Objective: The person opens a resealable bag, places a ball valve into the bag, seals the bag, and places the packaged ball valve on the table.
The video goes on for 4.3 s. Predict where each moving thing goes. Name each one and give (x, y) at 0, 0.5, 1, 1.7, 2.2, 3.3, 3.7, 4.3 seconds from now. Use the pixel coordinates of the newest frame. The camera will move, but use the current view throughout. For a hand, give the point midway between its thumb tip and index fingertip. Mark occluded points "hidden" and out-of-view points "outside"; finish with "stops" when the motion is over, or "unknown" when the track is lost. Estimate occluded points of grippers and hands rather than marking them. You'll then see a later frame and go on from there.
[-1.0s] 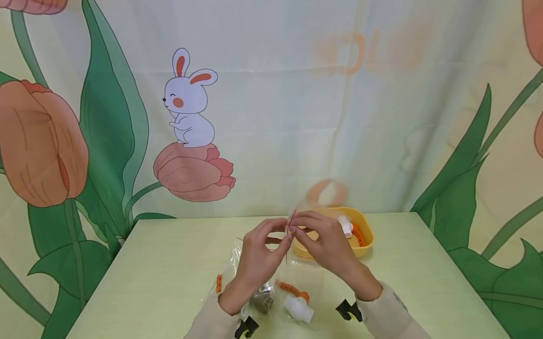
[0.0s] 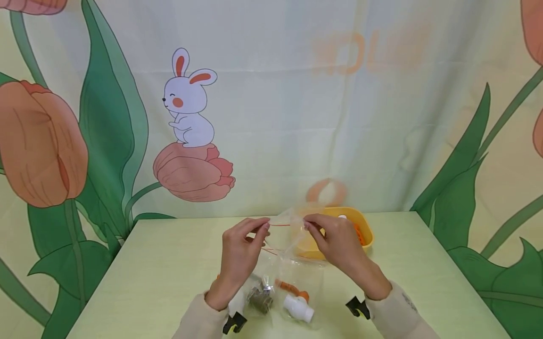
left hand: (265, 217) (262, 219) (256, 217) stops
right hand: (294, 219) (290, 222) (298, 209) (322, 208) (327, 213) (330, 222) (330, 227) (331, 227)

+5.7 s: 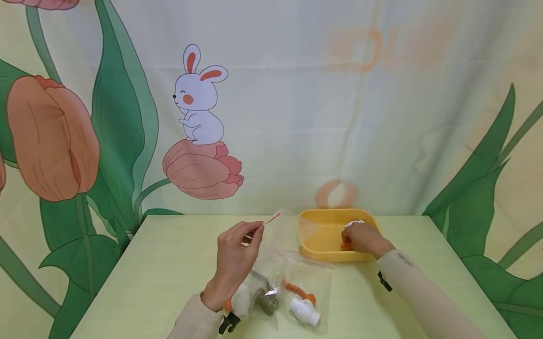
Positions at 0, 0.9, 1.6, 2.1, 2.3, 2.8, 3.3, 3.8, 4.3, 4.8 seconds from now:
clear resealable bag with red strip: (283, 236) (281, 237) (277, 240) (274, 241) (274, 240) (276, 240) (279, 239) (281, 239) (282, 242) (282, 247)
white ball valve with orange handle: (350, 234) (352, 231) (343, 216) (339, 200) (336, 197) (324, 202) (306, 217) (294, 228) (297, 224) (294, 229)
left hand: (259, 220) (257, 221) (259, 220) (260, 221) (261, 221) (265, 221) (269, 219) (270, 219) (275, 220) (277, 222)
right hand: (332, 236) (333, 221) (330, 209) (332, 202) (332, 204) (329, 212) (315, 229) (303, 238) (300, 237) (293, 237)

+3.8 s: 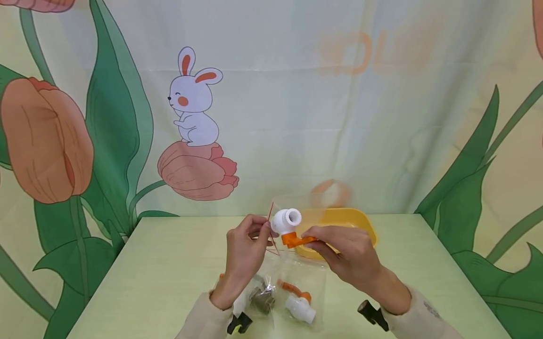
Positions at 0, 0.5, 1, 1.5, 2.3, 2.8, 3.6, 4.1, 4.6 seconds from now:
clear resealable bag with red strip: (276, 238) (276, 241) (277, 246) (277, 249) (279, 255) (281, 259) (282, 256) (278, 249) (277, 248)
white ball valve with orange handle: (288, 226) (291, 222) (288, 227) (286, 232) (281, 255) (281, 274) (277, 269) (275, 260) (274, 259)
left hand: (265, 218) (270, 219) (272, 221) (276, 225) (278, 227) (278, 228) (269, 219) (262, 211) (262, 211)
right hand: (297, 236) (294, 235) (288, 235) (287, 233) (279, 237) (279, 238) (290, 231) (286, 241) (282, 237)

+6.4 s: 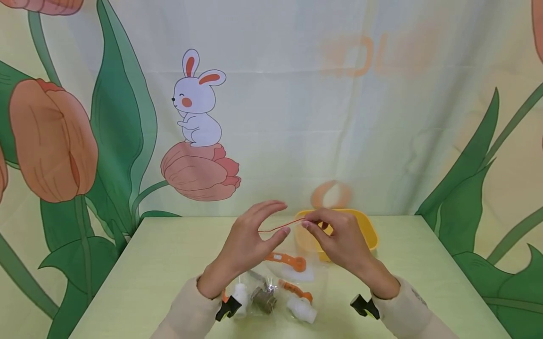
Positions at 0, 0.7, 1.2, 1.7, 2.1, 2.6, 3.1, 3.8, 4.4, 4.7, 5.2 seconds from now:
white ball valve with orange handle: (294, 268) (294, 272) (295, 275) (288, 276) (294, 280) (293, 277) (296, 276) (299, 276) stops
left hand: (280, 214) (284, 224) (284, 227) (284, 226) (286, 228) (282, 228) (282, 228) (278, 229) (275, 229) (273, 228) (269, 230)

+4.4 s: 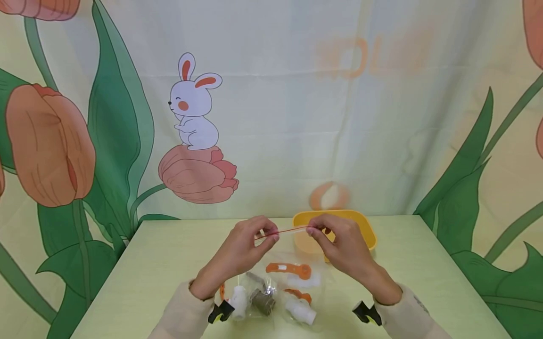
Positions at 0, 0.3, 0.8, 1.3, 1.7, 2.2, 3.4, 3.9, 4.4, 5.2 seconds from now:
left hand: (272, 230) (270, 230) (266, 232) (262, 231) (260, 230) (257, 230) (266, 230) (271, 230) (274, 230) (266, 231)

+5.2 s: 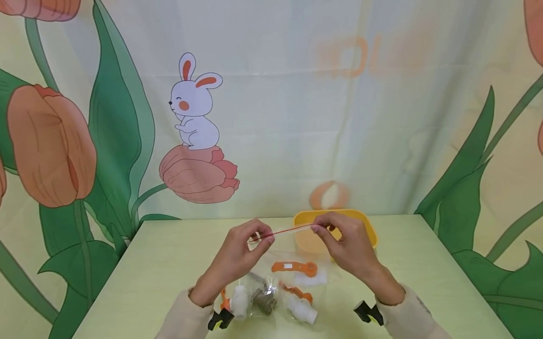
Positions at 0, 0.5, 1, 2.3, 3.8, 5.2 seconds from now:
clear resealable bag with red strip: (294, 259) (296, 257) (294, 259) (280, 263) (217, 267) (212, 265)
white ball valve with orange handle: (304, 273) (308, 271) (303, 273) (267, 278) (208, 282) (199, 279)
left hand: (267, 231) (263, 230) (258, 231) (259, 229) (196, 234) (201, 217)
right hand: (302, 221) (307, 219) (312, 221) (312, 235) (313, 245) (314, 244)

